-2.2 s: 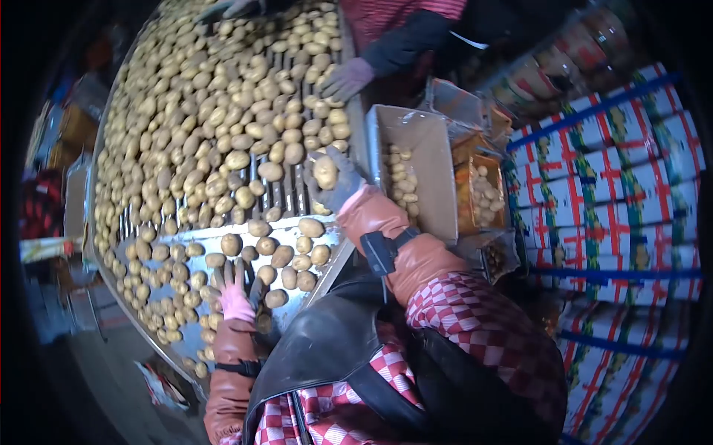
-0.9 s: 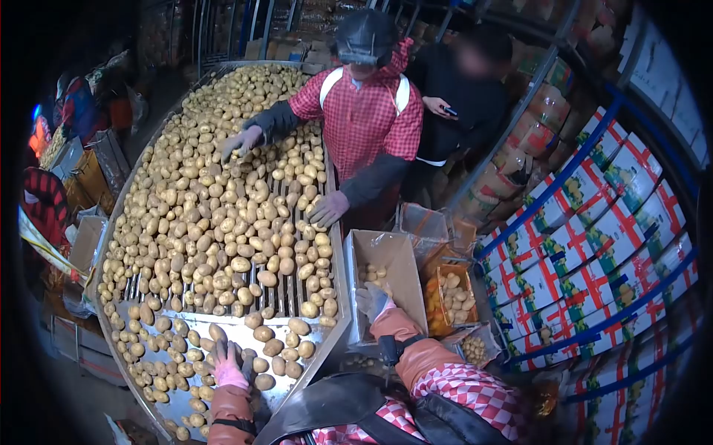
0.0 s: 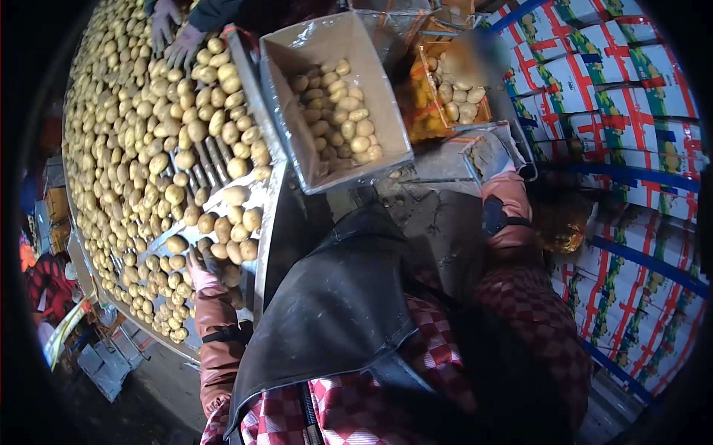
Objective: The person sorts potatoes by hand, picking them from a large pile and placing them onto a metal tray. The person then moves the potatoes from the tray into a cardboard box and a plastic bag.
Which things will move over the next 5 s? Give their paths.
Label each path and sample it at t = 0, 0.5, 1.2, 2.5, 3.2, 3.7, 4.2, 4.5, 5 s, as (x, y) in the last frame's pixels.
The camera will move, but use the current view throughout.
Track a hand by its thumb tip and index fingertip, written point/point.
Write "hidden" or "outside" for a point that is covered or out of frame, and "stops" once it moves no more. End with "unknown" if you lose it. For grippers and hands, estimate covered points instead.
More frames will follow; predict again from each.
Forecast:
oval golden potato: hidden hidden hidden (216, 229) (216, 229) (207, 227) (241, 155) hidden hidden
left hand: (209, 248)/(193, 245) (235, 222)/(213, 223) (234, 226)/(221, 222) (239, 311)/(220, 305) (199, 303)/(185, 298) (194, 235)/(183, 225) (158, 261)/(152, 258) (163, 260)/(168, 247) (181, 268)/(190, 257)
right hand: (498, 136)/(487, 138) (477, 84)/(478, 79) (438, 116)/(438, 112) (238, 207)/(231, 193) (213, 197)/(199, 180) (172, 226)/(181, 223) (207, 148)/(216, 152) (220, 161)/(228, 164) (194, 257)/(199, 262)

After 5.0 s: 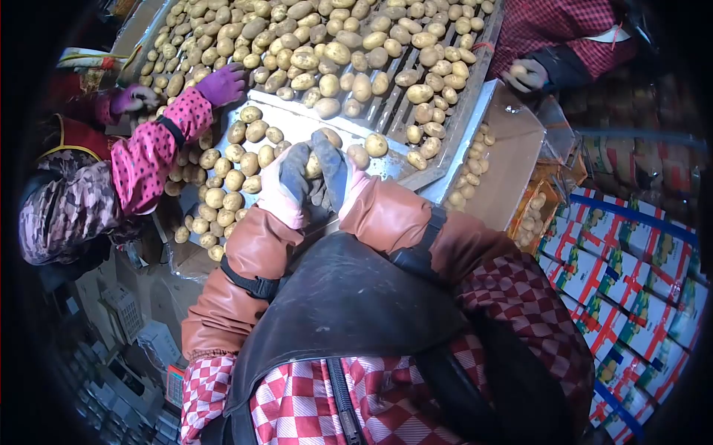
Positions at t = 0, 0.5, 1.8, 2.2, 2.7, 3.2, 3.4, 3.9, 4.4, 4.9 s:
oval brown potato: (325, 138) (325, 138) (325, 138) (325, 138) (325, 138) (332, 143) (338, 143) (350, 148) (473, 148) hidden
left hand: (305, 148)/(319, 148) (288, 186)/(302, 174) (317, 159)/(320, 145) (244, 161)/(232, 147) (226, 174)/(216, 161) (217, 245)/(209, 237) (227, 241)/(220, 232) (289, 221)/(284, 203) (252, 180)/(240, 160) (288, 233)/(292, 219)
right hand: (314, 151)/(303, 156) (325, 172)/(310, 153) (403, 149)/(388, 149) (476, 153)/(464, 151) (348, 203)/(340, 188) (344, 138)/(321, 122) (350, 141)/(333, 127) (363, 140)/(353, 132) (469, 155)/(473, 135) (342, 177)/(347, 159)

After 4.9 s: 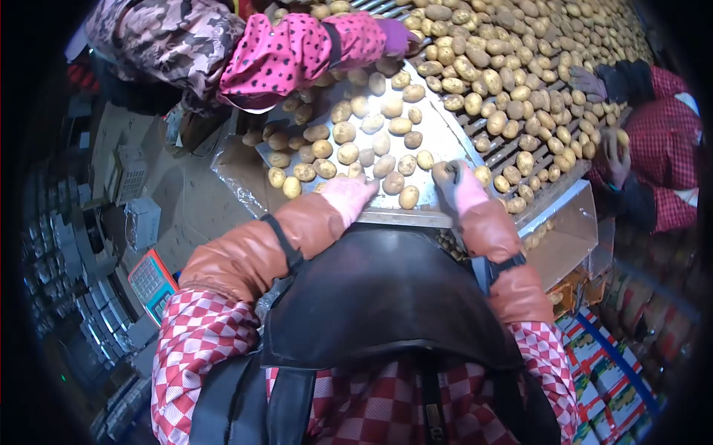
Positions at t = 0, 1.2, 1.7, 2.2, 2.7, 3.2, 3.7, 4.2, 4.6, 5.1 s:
large yellow potato: hidden hidden hidden (449, 130) (545, 223) hidden hidden hidden hidden hidden
oval yellow potato: hidden hidden hidden hidden hidden hidden hidden hidden (429, 127) (439, 153)
left hand: (368, 197)/(379, 188) (349, 113)/(343, 87) (340, 51)/(344, 30) (418, 72)/(403, 53) (384, 139)/(392, 107) (390, 137)/(400, 106) (342, 164)/(341, 148) (337, 102)/(347, 87) (398, 77)/(388, 74) (379, 107)/(378, 99)
right hand: (445, 181)/(454, 169) (500, 170)/(502, 162) (450, 123)/(450, 115) (437, 134)/(443, 115) (539, 219)/(552, 211) (569, 289)/(566, 281) (503, 156)/(490, 150) (423, 161)/(428, 146) (444, 127)/(440, 115) (451, 125)/(434, 119)

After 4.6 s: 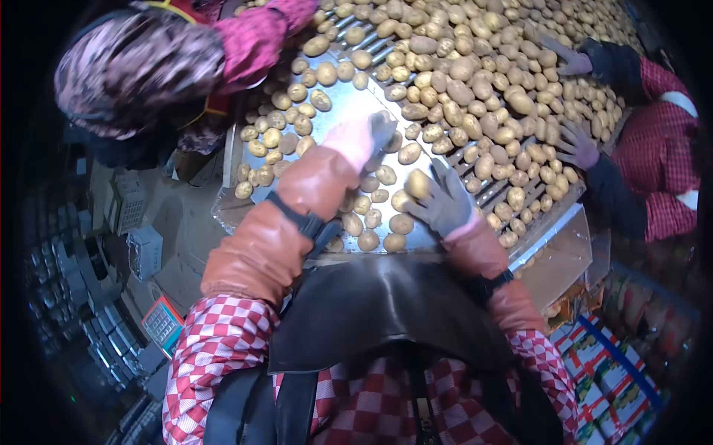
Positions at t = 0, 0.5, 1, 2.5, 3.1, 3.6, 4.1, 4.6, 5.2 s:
oval yellow potato: (418, 184) (428, 211) (553, 271) hidden hidden hidden hidden hidden hidden
left hand: (385, 130)/(374, 123) (366, 164)/(366, 153) (316, 187)/(319, 174) (314, 159)/(319, 141) (311, 190)/(315, 171) (284, 104)/(288, 84) (206, 159)/(201, 156) (297, 196)/(300, 185) (396, 198)/(387, 177)
right hand: (432, 186)/(428, 168) (439, 184)/(422, 173) (563, 262)/(574, 254) (473, 241)/(487, 219) (519, 245)/(532, 230) (492, 234)/(497, 217) (467, 210)/(467, 193) (451, 218)/(452, 202) (426, 207)/(411, 194)

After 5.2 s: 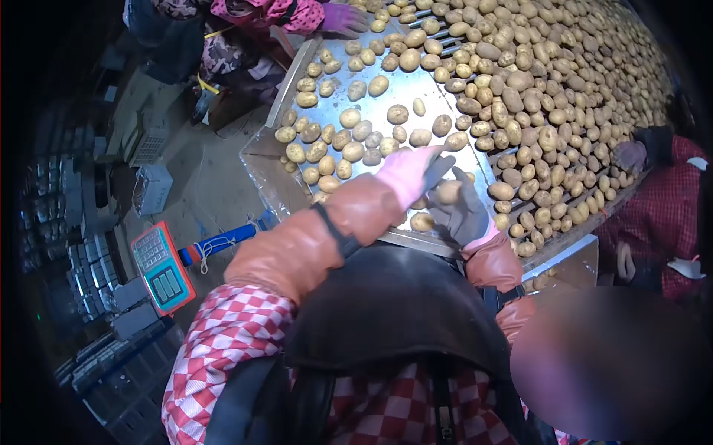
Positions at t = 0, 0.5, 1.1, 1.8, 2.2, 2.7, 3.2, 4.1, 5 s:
round yellow potato: hidden hidden hidden hidden hidden hidden hidden (529, 233) (532, 330)
left hand: (444, 168)/(438, 150) (395, 155)/(392, 133) (388, 222)/(410, 206) (366, 192)/(368, 162) (375, 194)/(377, 161) (376, 194)/(379, 163) (374, 191)/(378, 161) (450, 146)/(456, 128) (443, 184)/(459, 157)
right hand: (468, 186)/(454, 174) (567, 279)/(578, 274) (478, 215)/(485, 198) (541, 162)/(553, 163) (523, 151)/(524, 144) (534, 125)/(521, 131) (518, 100)/(522, 84) (570, 221)/(543, 197) (555, 333)/(548, 318)

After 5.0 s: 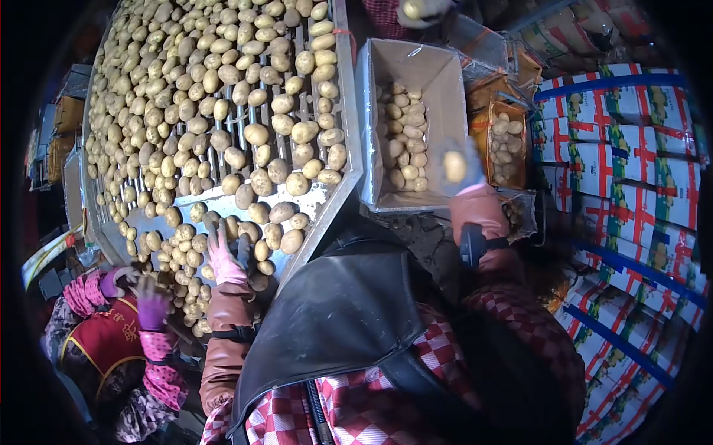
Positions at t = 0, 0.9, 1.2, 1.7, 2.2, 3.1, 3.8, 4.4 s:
round rough brown potato: hidden (297, 208) (297, 208) (297, 208) (296, 215) (295, 186) (314, 162) (325, 194)
left hand: (247, 240)/(225, 220) (236, 263)/(216, 249) (228, 300)/(212, 296) (243, 303)/(224, 298) (242, 301)/(225, 293) (274, 232)/(247, 202) (225, 141)/(212, 135) (253, 167)/(253, 166)
right hand: (474, 137)/(451, 137) (299, 204)/(292, 165) (265, 200)/(254, 188) (265, 167)/(259, 158) (278, 244)/(268, 233) (264, 230)/(257, 215) (294, 150)/(269, 171) (291, 201)/(289, 210)

